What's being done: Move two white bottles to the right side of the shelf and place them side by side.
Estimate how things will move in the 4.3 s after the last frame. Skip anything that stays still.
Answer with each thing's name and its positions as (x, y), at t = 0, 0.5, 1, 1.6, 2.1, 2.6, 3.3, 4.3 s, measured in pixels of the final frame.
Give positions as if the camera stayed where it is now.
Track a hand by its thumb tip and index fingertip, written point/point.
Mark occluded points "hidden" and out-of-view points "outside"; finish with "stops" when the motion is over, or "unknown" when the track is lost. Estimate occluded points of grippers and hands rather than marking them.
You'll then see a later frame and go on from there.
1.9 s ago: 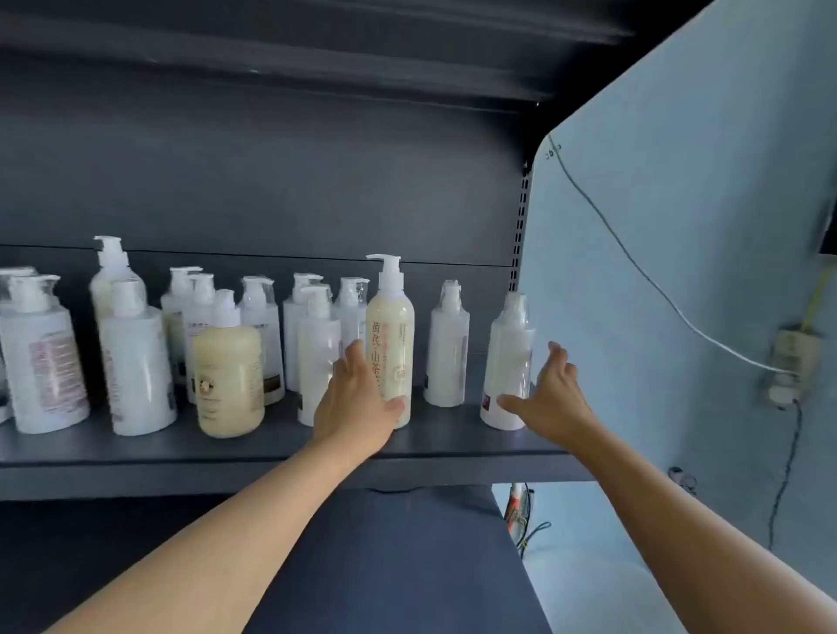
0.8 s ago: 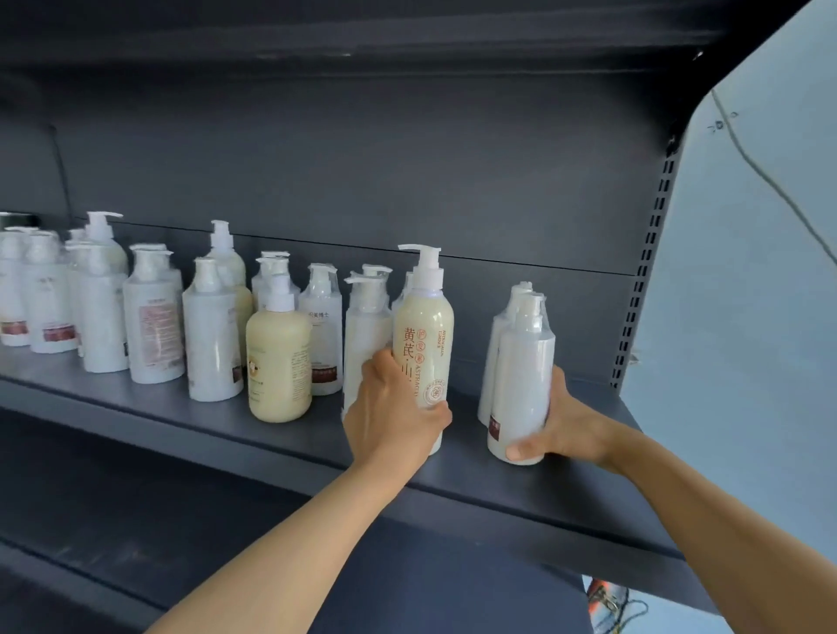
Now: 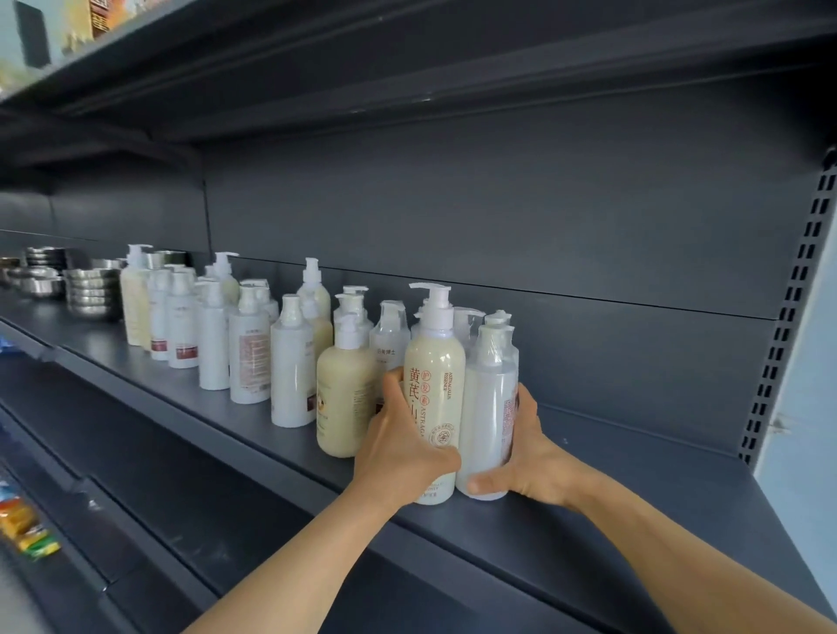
tall pale yellow pump bottle: (433, 392) (391, 380) (371, 371) (365, 365) stops
short wide yellow pump bottle: (347, 390) (333, 377) (318, 371) stops
white pump bottle with red label: (488, 412) (445, 400) (441, 398) (458, 402) (616, 432) (637, 417) (670, 417) (671, 411)
white pump bottle with red label: (504, 342) (456, 336) (438, 334) (392, 370) (392, 370) (491, 380) (596, 390) (611, 394)
left hand: (457, 451)/(419, 384) (411, 427)/(378, 373) (391, 417)/(360, 362) (374, 412)/(369, 361) (467, 352)/(480, 307) (502, 328)/(529, 318) (610, 378)/(573, 307) (622, 456)/(587, 401)
right hand: (459, 492)/(496, 375) (417, 472)/(467, 367) (408, 467)/(461, 367) (430, 441)/(472, 408) (592, 476)/(622, 434) (635, 464)/(628, 410) (620, 460)/(672, 428) (649, 461)/(684, 434)

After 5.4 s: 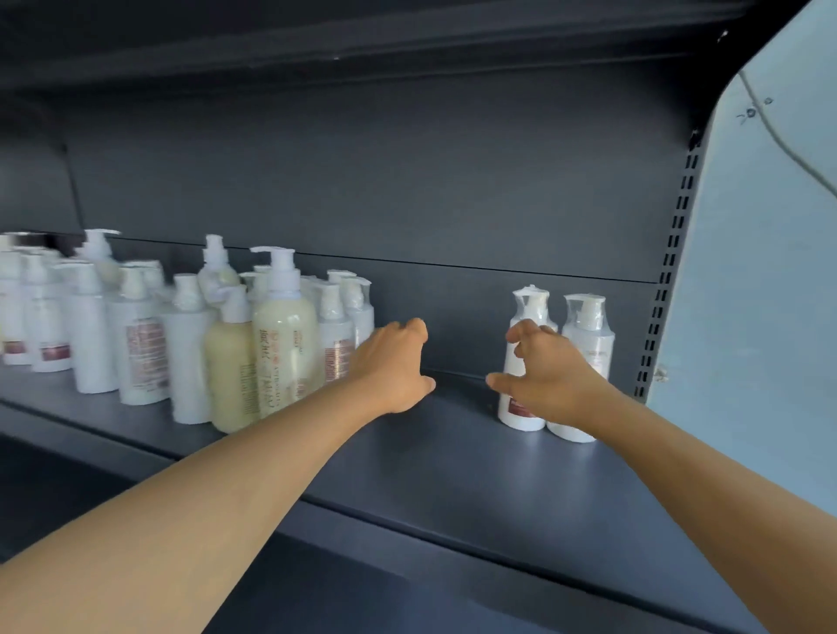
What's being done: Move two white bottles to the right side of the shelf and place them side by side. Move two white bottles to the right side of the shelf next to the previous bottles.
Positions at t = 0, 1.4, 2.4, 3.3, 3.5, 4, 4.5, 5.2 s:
white pump bottle with red label: (335, 342) (404, 361) (455, 356) (475, 351) stops
white pump bottle with red label: (358, 318) (331, 341) (395, 350) (430, 350) (432, 348) stops
left hand: (430, 377)/(421, 336) (333, 257)/(346, 260) (392, 290)/(393, 297) (432, 287)/(445, 288) (434, 286)/(448, 287) (438, 326)/(438, 303) (436, 361)/(424, 331) (449, 382)/(431, 346)
right hand: (485, 372)/(506, 335) (423, 289)/(410, 296) (476, 290)/(450, 298) (480, 293)/(476, 283) (481, 289)/(481, 286) (485, 286)/(483, 291) (494, 295)/(497, 277) (564, 386)/(605, 343)

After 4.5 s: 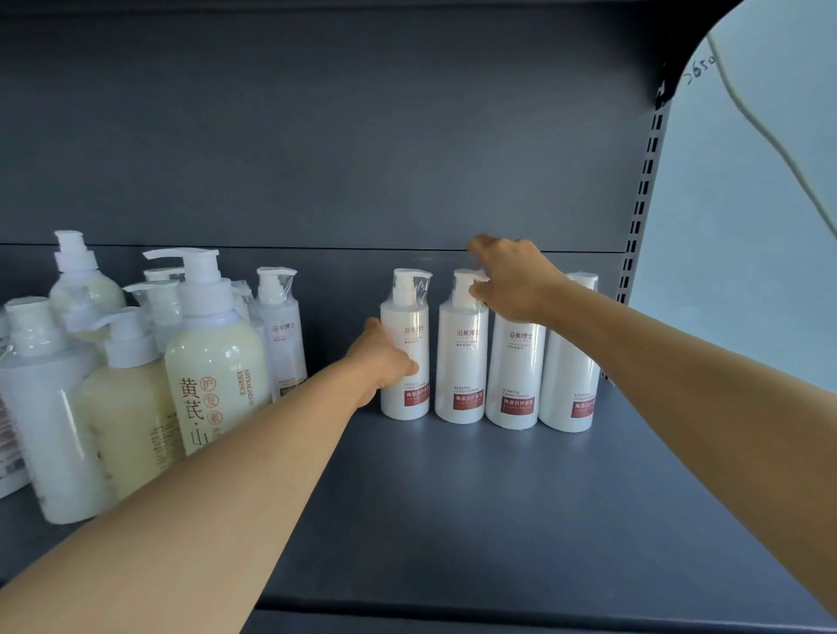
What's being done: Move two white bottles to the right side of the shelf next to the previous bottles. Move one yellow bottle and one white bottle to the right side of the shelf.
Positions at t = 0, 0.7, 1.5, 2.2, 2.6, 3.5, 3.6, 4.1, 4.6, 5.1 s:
tall pale yellow pump bottle: (217, 373) (217, 373) (217, 373) (217, 373) (211, 411) (212, 406) (200, 410) outside outside outside
short wide yellow pump bottle: (131, 412) (131, 412) (131, 412) (131, 412) (129, 424) (159, 423) (139, 432) outside outside outside
left hand: (413, 366)/(390, 331) (430, 387)/(399, 347) (428, 395)/(390, 360) (319, 415)/(298, 353) (117, 448)/(69, 364) (178, 425)/(113, 373) (162, 436)/(94, 377) outside outside outside
right hand: (478, 283)/(476, 262) (564, 377)/(597, 324) (558, 386)/(598, 350) (406, 428)/(430, 347) (190, 483)/(259, 383) (193, 473)/(260, 417) (176, 479)/(249, 414) outside/(15, 434) outside outside

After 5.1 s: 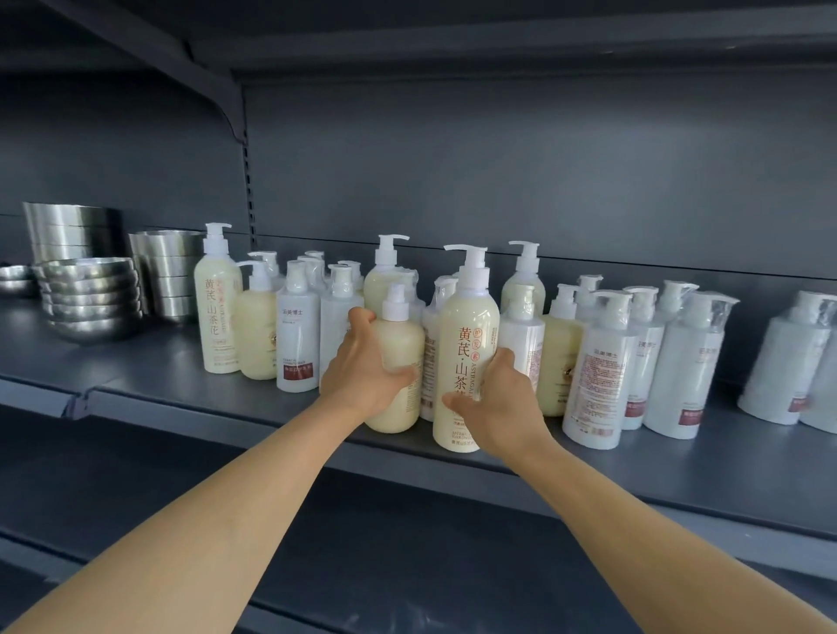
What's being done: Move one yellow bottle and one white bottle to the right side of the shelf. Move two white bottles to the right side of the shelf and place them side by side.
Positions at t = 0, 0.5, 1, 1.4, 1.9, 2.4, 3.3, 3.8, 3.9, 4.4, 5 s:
white pump bottle with red label: (297, 328) (297, 328) (298, 332) (298, 330) (275, 345) (277, 344) (299, 329) (679, 391) (782, 411) outside outside
white pump bottle with red label: (339, 314) (339, 314) (339, 314) (341, 334) (322, 349) (317, 348) (397, 328) outside outside outside outside
left hand: (413, 365)/(377, 323) (386, 336)/(345, 289) (302, 289)/(296, 249) (299, 273)/(305, 259) (284, 275)/(276, 264) (295, 323)/(284, 295) (324, 310)/(320, 275) (737, 374)/(708, 318) outside/(817, 337) outside outside
right hand: (445, 392)/(481, 366) (435, 355)/(463, 286) (353, 279)/(350, 242) (338, 269)/(340, 265) (317, 275)/(326, 273) (309, 329)/(322, 287) (366, 269)/(404, 251) outside outside outside outside

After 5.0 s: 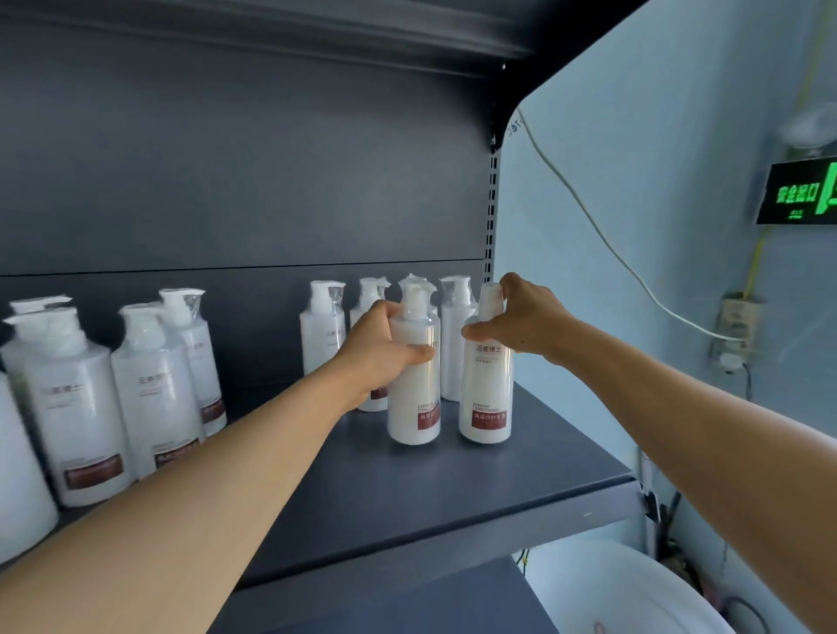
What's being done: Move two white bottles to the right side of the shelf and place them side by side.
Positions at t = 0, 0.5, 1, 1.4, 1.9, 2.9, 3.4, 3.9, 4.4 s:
white pump bottle with red label: (487, 365) (478, 356) stops
white pump bottle with red label: (157, 390) (157, 390) (157, 390) (157, 390) (157, 390) (157, 390) (160, 400) (188, 398) (319, 366)
white pump bottle with red label: (76, 409) (76, 409) (76, 409) (76, 409) (76, 409) (76, 409) (76, 409) (79, 412) (226, 389)
left hand: (433, 348)/(412, 312) (441, 346)/(415, 311) (436, 415)/(408, 376) (439, 415)/(409, 378) (441, 415)/(410, 379) (181, 461)/(130, 399) (0, 350)/(44, 297) (66, 313)/(100, 318) (216, 293)/(249, 298)
right hand: (461, 329)/(489, 300) (457, 326)/(481, 301) (475, 403)/(493, 372) (478, 397)/(492, 369) (477, 398)/(489, 368) (266, 438)/(278, 369) (117, 398)/(167, 328) (148, 381)/(195, 341) (294, 348)/(330, 305)

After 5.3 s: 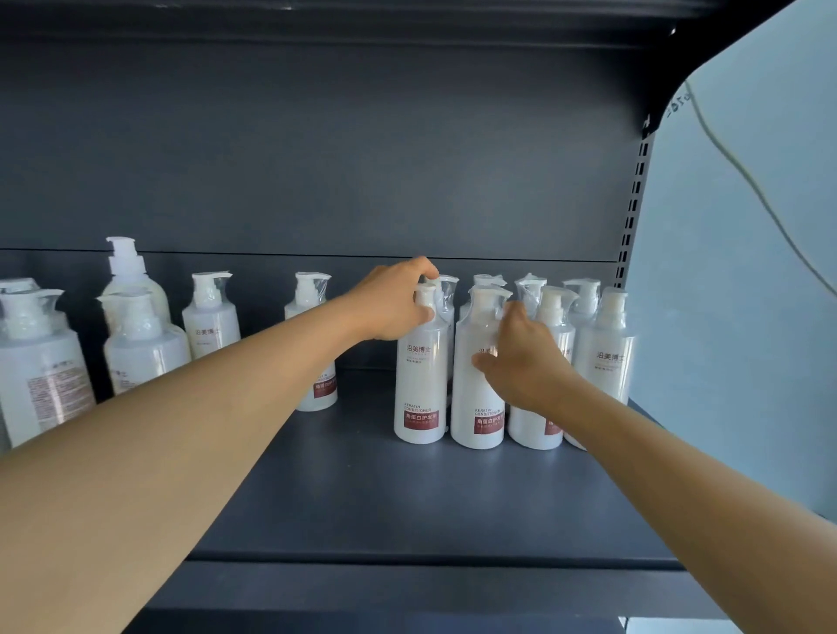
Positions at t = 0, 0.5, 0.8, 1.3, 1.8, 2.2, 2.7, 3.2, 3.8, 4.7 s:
white pump bottle with red label: (479, 370) (478, 372) (479, 368) (482, 368) (484, 368) (479, 387) stops
white pump bottle with red label: (311, 346) (311, 346) (311, 346) (311, 346) (311, 346) (311, 346) (311, 346) (309, 346) (379, 345) (389, 344)
white pump bottle with red label: (144, 353) (144, 353) (144, 353) (144, 353) (144, 353) (144, 353) (70, 398) outside (229, 359) (297, 349)
left hand: (429, 307)/(437, 275) (431, 391)/(412, 349) (433, 390)/(424, 346) (436, 391)/(422, 348) (431, 392)/(420, 350) (360, 370)/(350, 318) (175, 316)/(185, 300) (175, 309)/(128, 311) (313, 297)/(297, 303) (359, 290)/(344, 298)
right hand: (480, 348)/(500, 323) (477, 289)/(491, 294) (487, 294)/(496, 304) (494, 297)/(492, 308) (485, 296)/(483, 286) (411, 263)/(402, 227) (310, 279)/(304, 254) (311, 269)/(302, 271) (377, 273)/(368, 274) (382, 271)/(372, 271)

